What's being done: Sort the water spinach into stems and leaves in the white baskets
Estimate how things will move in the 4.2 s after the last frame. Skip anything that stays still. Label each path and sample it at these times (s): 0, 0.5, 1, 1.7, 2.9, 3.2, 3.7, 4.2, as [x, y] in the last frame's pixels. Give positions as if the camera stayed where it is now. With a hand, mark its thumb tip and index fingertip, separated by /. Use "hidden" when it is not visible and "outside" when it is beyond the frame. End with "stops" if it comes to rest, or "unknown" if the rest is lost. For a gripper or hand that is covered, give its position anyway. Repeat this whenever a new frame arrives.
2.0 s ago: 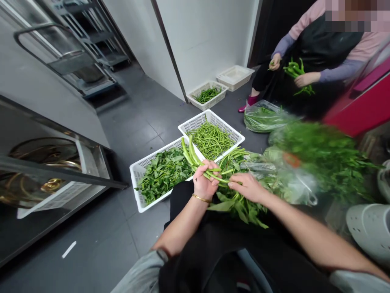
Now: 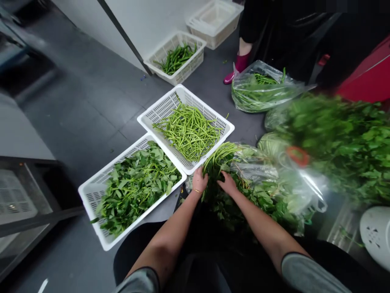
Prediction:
large bunch of leafy water spinach: [219, 177] [224, 179] [234, 184] outside outside outside outside outside
left hand: [206, 175]/[206, 168] [220, 172]/[219, 176] [236, 175]/[233, 172] [223, 282]/[226, 249] [226, 278]/[218, 226] outside/[222, 243] [224, 276]/[198, 224] [214, 275]/[197, 212]
right hand: [218, 182]/[219, 173] [218, 169]/[217, 170] [224, 182]/[223, 178] [243, 284]/[246, 257] [251, 279]/[248, 267] outside/[255, 265] unknown

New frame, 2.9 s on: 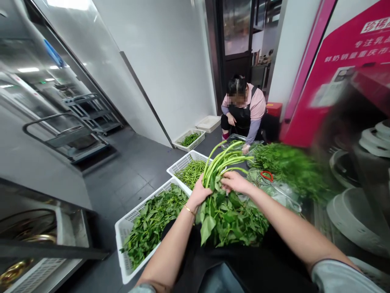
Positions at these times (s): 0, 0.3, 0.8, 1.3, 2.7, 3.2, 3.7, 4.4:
large bunch of leafy water spinach: [222, 199] [225, 201] [225, 197] [222, 204] [217, 201] [218, 204] [219, 201] [215, 202]
left hand: [217, 191]/[213, 177] [218, 194]/[215, 182] [217, 195]/[206, 171] [215, 201]/[206, 177] [207, 203]/[204, 189] [214, 205]/[204, 183] [217, 203]/[205, 181] [213, 203]/[208, 188]
right hand: [221, 180]/[221, 180] [226, 184]/[226, 186] [249, 167]/[253, 171] [244, 169]/[243, 170] [252, 162]/[253, 171] [223, 182]/[222, 184] [227, 188]/[228, 184] [219, 200]/[219, 199]

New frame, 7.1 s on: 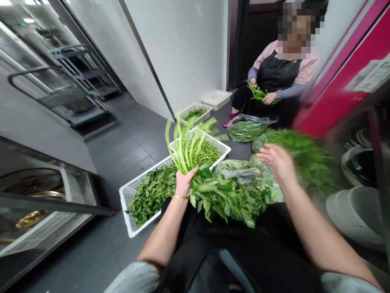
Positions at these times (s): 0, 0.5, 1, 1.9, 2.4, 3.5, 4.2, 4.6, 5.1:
large bunch of leafy water spinach: [204, 181] [225, 187] [233, 183] [218, 194] [211, 194] [207, 200] [208, 197] [202, 189] [203, 191]
left hand: [202, 171]/[202, 168] [218, 187]/[220, 180] [226, 197]/[224, 183] [206, 173]/[205, 175] [209, 172]/[205, 173] [194, 175]/[189, 179] [203, 181]/[198, 182] [180, 176]/[177, 174] [186, 178]/[186, 178]
right hand: [263, 150]/[260, 147] [232, 183]/[229, 172] [217, 172]/[218, 170] [228, 180]/[225, 175] [207, 191]/[209, 188] [218, 181]/[218, 185] [202, 192]/[200, 191] [246, 180]/[242, 182] [235, 163]/[228, 164]

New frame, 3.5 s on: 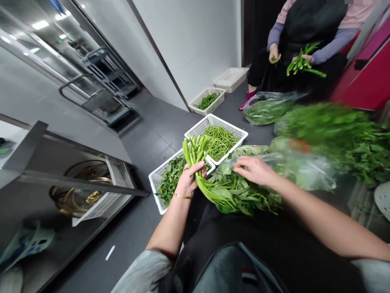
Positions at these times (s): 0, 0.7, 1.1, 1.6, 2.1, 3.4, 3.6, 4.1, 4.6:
large bunch of leafy water spinach: [221, 187] [222, 185] [215, 177] [217, 179] [220, 182] [217, 180] [218, 181] [221, 185] [219, 181]
left hand: [206, 163]/[202, 166] [215, 168]/[211, 170] [193, 165]/[190, 163] [198, 166]/[199, 166] [198, 167]/[198, 167] [212, 171]/[211, 170] [209, 170]/[209, 169] [217, 174]/[217, 173] [217, 172]/[216, 170]
right hand: [233, 168]/[233, 173] [216, 179]/[214, 178] [263, 167]/[259, 169] [250, 149]/[243, 150] [294, 150]/[287, 149] [241, 177]/[246, 178] [258, 153]/[259, 146] [247, 164]/[247, 173] [231, 175]/[237, 172]

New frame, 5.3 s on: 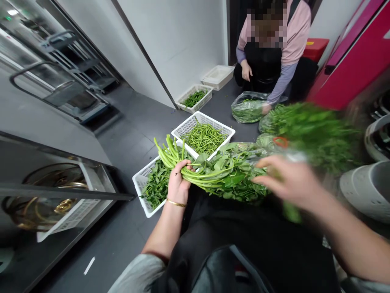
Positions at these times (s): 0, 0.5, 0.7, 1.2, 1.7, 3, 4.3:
large bunch of leafy water spinach: [207, 175] [211, 186] [207, 179] [204, 177] [208, 173] [201, 179] [203, 180]
handful of water spinach leaves: [286, 195] [270, 169] [321, 176] [252, 189] [268, 171] [277, 163] [264, 185]
left hand: [187, 160]/[187, 163] [189, 167]/[190, 169] [178, 161]/[178, 164] [183, 159]/[181, 163] [193, 160]/[192, 161] [188, 166]/[188, 167] [191, 167]/[190, 169]
right hand: [256, 175]/[259, 168] [241, 157]/[239, 158] [295, 147]/[288, 147] [226, 164]/[228, 169] [242, 156]/[243, 155] [284, 135]/[288, 144] [242, 175]/[243, 177]

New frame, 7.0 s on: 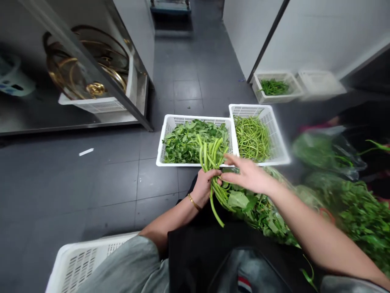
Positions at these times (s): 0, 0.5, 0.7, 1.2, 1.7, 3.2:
large bunch of leafy water spinach: [219, 186] [243, 186] [250, 183] [258, 187] [254, 180] [301, 234]
few bare water spinach stems: hidden [271, 177] [244, 201] [310, 159] hidden hidden
left hand: [220, 173]/[221, 174] [251, 170]/[243, 172] [260, 169]/[249, 168] [258, 185]/[254, 179] [254, 173]/[250, 175] [325, 245]/[315, 230]
right hand: [221, 170]/[222, 154] [265, 193]/[263, 198] [244, 197]/[245, 207] [311, 167]/[310, 177] [276, 159]/[272, 157] [297, 236]/[291, 231]

